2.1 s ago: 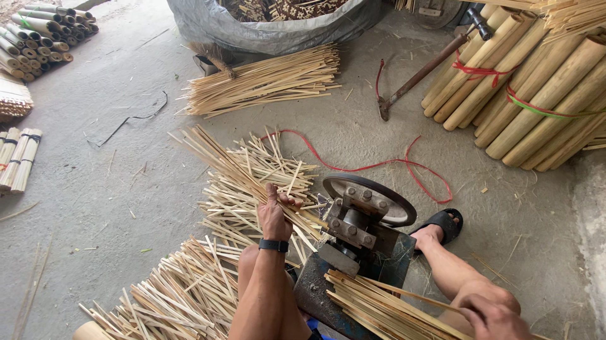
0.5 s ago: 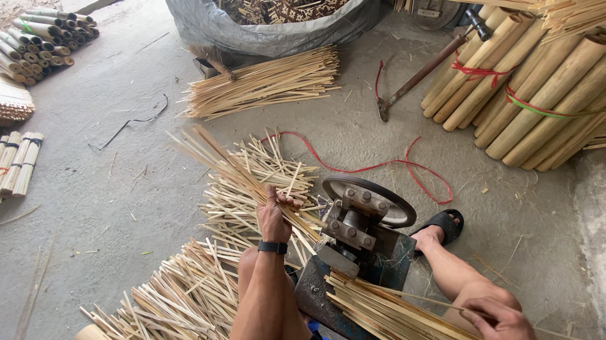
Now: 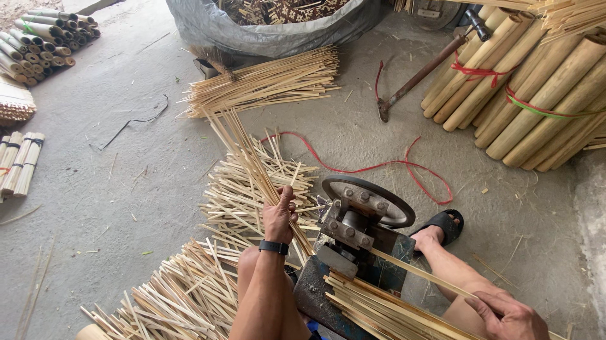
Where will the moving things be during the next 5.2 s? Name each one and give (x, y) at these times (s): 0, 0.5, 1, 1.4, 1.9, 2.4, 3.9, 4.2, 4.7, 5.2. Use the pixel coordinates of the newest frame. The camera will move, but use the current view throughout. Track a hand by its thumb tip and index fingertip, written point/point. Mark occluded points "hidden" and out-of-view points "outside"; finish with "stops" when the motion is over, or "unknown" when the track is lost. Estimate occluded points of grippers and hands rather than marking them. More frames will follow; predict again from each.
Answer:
bunch of shaved bamboo strips: (265, 182) (264, 183) (269, 182) (271, 181) (275, 180) (254, 184) (270, 182) (264, 182) (247, 185) (264, 178)
thin bamboo strip: (464, 293) (465, 292) (469, 298) (472, 296) (272, 194) hidden hidden hidden hidden hidden
thin bamboo strip: hidden hidden hidden hidden hidden hidden (377, 247) (253, 177) hidden hidden
thin bamboo strip: hidden hidden hidden hidden hidden hidden hidden hidden (477, 314) (442, 280)
left hand: (287, 188)/(286, 188) (287, 188)/(285, 190) (293, 190)/(291, 189) (294, 189)/(291, 188) (291, 188)/(295, 191) (270, 186)/(275, 192) (288, 189)/(290, 192) (282, 188)/(284, 189) (262, 186)/(266, 190) (287, 187)/(287, 186)
right hand: (471, 300)/(474, 291) (472, 300)/(477, 293) (442, 286)/(452, 285) (449, 286)/(451, 279) (434, 315)/(443, 310) (462, 314)/(465, 306) (451, 292)/(457, 286) (453, 309)/(455, 301) (472, 313)/(476, 306) (444, 285)/(451, 278)

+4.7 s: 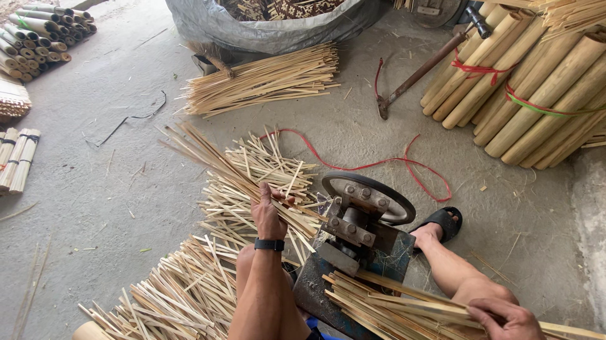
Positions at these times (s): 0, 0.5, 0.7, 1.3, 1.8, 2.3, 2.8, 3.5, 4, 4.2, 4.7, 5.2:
bunch of shaved bamboo strips: (247, 182) (264, 175) (266, 174) (258, 179) (251, 181) (267, 177) (272, 180) (248, 177) (269, 176) (264, 176) (241, 183) (264, 177)
thin bamboo strip: (473, 312) (440, 278) (382, 246) (243, 175) hidden hidden hidden hidden hidden hidden hidden hidden
thin bamboo strip: hidden hidden hidden (469, 308) (468, 288) (440, 277) (323, 216) hidden hidden hidden hidden hidden
thin bamboo strip: hidden hidden hidden hidden hidden hidden hidden (473, 297) (387, 250) (302, 206) hidden hidden
thin bamboo strip: hidden hidden hidden hidden hidden hidden hidden hidden hidden hidden (480, 292) (297, 203)
left hand: (262, 183)/(266, 188) (287, 185)/(287, 184) (290, 186)/(288, 184) (272, 182)/(277, 185) (266, 183)/(270, 187) (292, 188)/(285, 184) (290, 185)/(290, 185) (266, 179)/(267, 186) (292, 188)/(290, 186) (285, 186)/(286, 186) (254, 182)/(261, 190) (287, 187)/(286, 186)
right hand: (469, 311)/(473, 304) (443, 283)/(449, 276) (442, 281)/(449, 274) (454, 307)/(459, 303) (467, 290)/(470, 287) (431, 277)/(437, 271) (427, 285)/(432, 280) (465, 295)/(466, 286) (431, 281)/(438, 269) (429, 307)/(437, 293) (453, 286)/(453, 277) (430, 317)/(432, 310)

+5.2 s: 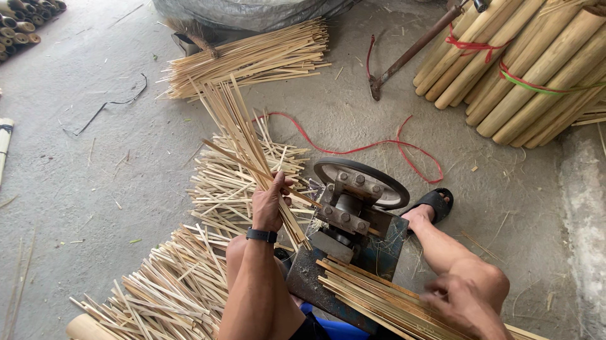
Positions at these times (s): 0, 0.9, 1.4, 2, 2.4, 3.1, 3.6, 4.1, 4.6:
bunch of shaved bamboo strips: (257, 164) (254, 165) (249, 164) (253, 167) (250, 166) (229, 170) (258, 164) (245, 162) (251, 164)
thin bamboo strip: hidden (422, 255) (236, 162) hidden hidden hidden hidden hidden hidden
thin bamboo strip: hidden hidden (466, 290) (375, 231) (236, 162) hidden hidden hidden hidden
thin bamboo strip: hidden hidden hidden hidden hidden (482, 287) (380, 231) (231, 155) hidden
thin bamboo strip: hidden hidden hidden hidden hidden hidden hidden (465, 290) (425, 252)
left hand: (280, 174)/(279, 173) (280, 177)/(276, 174) (271, 172)/(274, 175) (281, 177)/(274, 173) (274, 173)/(274, 170) (247, 172)/(255, 178) (286, 177)/(278, 173) (267, 169)/(270, 169) (280, 176)/(272, 173)
right hand: (425, 297)/(427, 290) (432, 261)/(435, 257) (443, 285)/(446, 282) (426, 263)/(436, 254) (410, 306)/(410, 296) (456, 280)/(453, 273) (417, 257)/(424, 244) (455, 285)/(458, 280) (436, 260)/(436, 256)

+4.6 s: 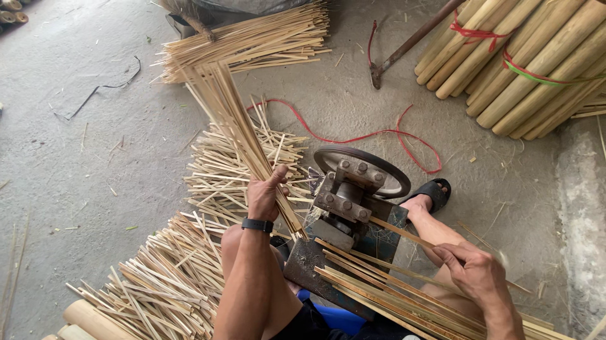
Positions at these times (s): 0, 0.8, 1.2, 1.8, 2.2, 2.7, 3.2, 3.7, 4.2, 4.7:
bunch of shaved bamboo strips: (251, 154) (246, 149) (219, 163) (252, 153) (229, 158) (245, 159) (252, 156) (238, 159) (257, 157) (251, 155)
thin bamboo strip: (426, 244) (232, 147) hidden hidden hidden hidden hidden hidden hidden hidden
thin bamboo strip: hidden (486, 273) (475, 267) (291, 181) hidden hidden hidden hidden hidden hidden
thin bamboo strip: hidden hidden hidden hidden (455, 276) (481, 268) (314, 194) (211, 149) hidden hidden
thin bamboo strip: hidden hidden hidden hidden hidden hidden hidden (468, 286) (383, 228) (234, 153)
left hand: (281, 167)/(272, 163) (272, 159)/(272, 161) (235, 157)/(242, 164) (279, 162)/(276, 158) (247, 160)/(252, 166) (266, 161)/(264, 161) (276, 167)/(271, 162) (254, 160)/(256, 164) (284, 169)/(274, 161) (268, 162)/(269, 160)
right hand: (437, 252)/(437, 248) (479, 274)/(480, 266) (469, 265)/(471, 258) (412, 290)/(414, 276) (462, 276)/(464, 272) (484, 265)/(489, 269) (430, 271)/(443, 262) (482, 289)/(485, 288) (449, 263)/(454, 259) (479, 284)/(486, 281)

